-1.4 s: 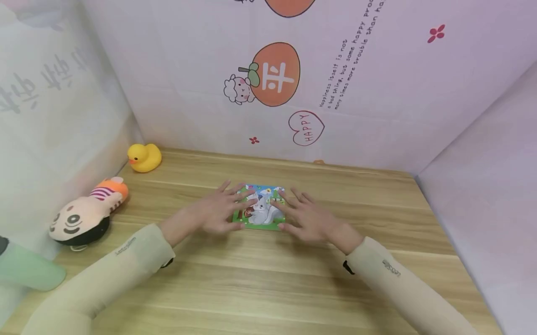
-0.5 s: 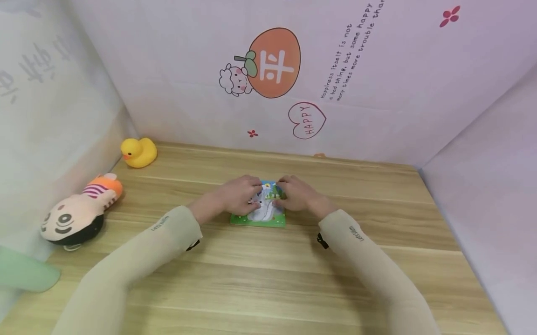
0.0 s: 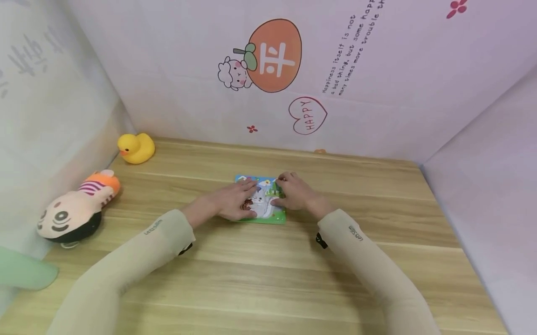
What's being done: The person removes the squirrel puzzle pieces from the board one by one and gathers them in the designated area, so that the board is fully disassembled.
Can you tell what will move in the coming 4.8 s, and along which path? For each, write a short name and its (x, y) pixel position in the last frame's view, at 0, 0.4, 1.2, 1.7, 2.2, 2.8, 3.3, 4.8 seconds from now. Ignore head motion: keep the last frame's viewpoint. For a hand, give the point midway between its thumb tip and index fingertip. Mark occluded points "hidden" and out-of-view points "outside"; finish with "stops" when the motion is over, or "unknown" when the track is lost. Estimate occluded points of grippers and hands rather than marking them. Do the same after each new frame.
left hand: (263, 200) (258, 201) (256, 208) stops

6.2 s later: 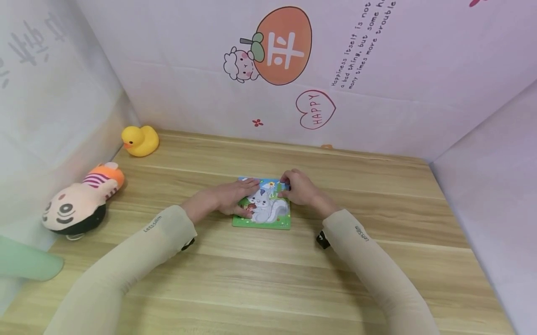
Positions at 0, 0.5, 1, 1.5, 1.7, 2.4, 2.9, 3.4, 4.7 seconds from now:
puzzle piece with flowers and sky: (280, 187) (279, 186) (291, 175) (343, 181) (357, 190) (368, 197) stops
right hand: (285, 188) (285, 187) (298, 178) (350, 180) (365, 187) (376, 195) (376, 195) (375, 196) (270, 189)

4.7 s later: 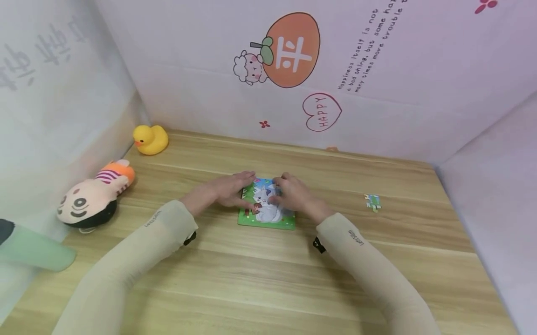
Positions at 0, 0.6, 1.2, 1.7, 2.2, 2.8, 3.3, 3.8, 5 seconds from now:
blue sky puzzle piece: (266, 185) (266, 185) (266, 185) (267, 185) (269, 185) (301, 172) (346, 189) (342, 197) hidden
right hand: (275, 190) (274, 191) (273, 190) (272, 189) (276, 186) (309, 172) (353, 185) (352, 197) (305, 180)

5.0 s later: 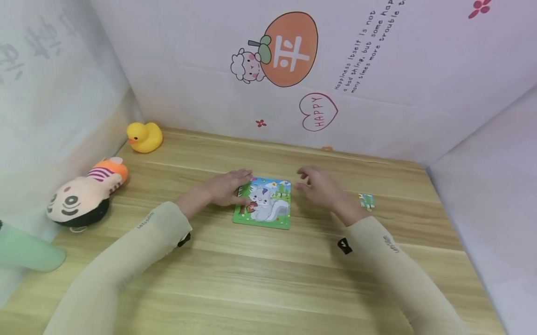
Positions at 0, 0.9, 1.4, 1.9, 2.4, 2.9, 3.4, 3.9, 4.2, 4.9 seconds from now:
right hand: (301, 180) (255, 195) (257, 196) (258, 195) (258, 195) (258, 195) (258, 195) (259, 194) (260, 193) (265, 184)

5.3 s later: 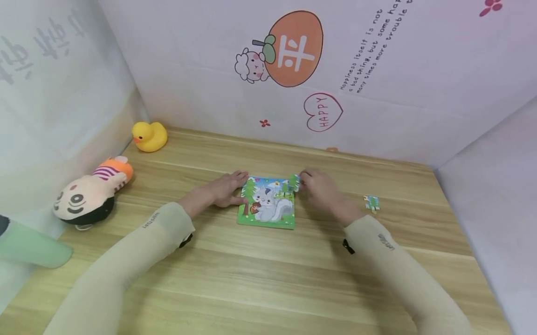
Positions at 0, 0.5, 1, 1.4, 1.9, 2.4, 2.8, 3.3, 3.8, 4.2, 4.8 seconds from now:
puzzle piece with green treetop: (294, 183) (305, 197) (302, 196) (302, 196) (305, 195) stops
right hand: (305, 185) (314, 199) (310, 196) (310, 194) (294, 202) (285, 209) stops

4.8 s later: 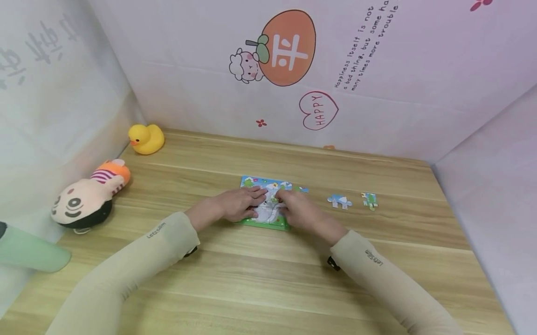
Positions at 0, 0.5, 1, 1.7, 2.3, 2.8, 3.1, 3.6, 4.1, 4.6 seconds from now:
puzzle piece with gray squirrel tail: (277, 202) (276, 201) (287, 197) (361, 208) (374, 225) (377, 227) (370, 223) (369, 226) (373, 232) (373, 232)
right hand: (282, 204) (281, 205) (292, 195) (368, 207) (384, 217) (384, 226) (381, 222) (381, 223) (360, 200) (282, 197)

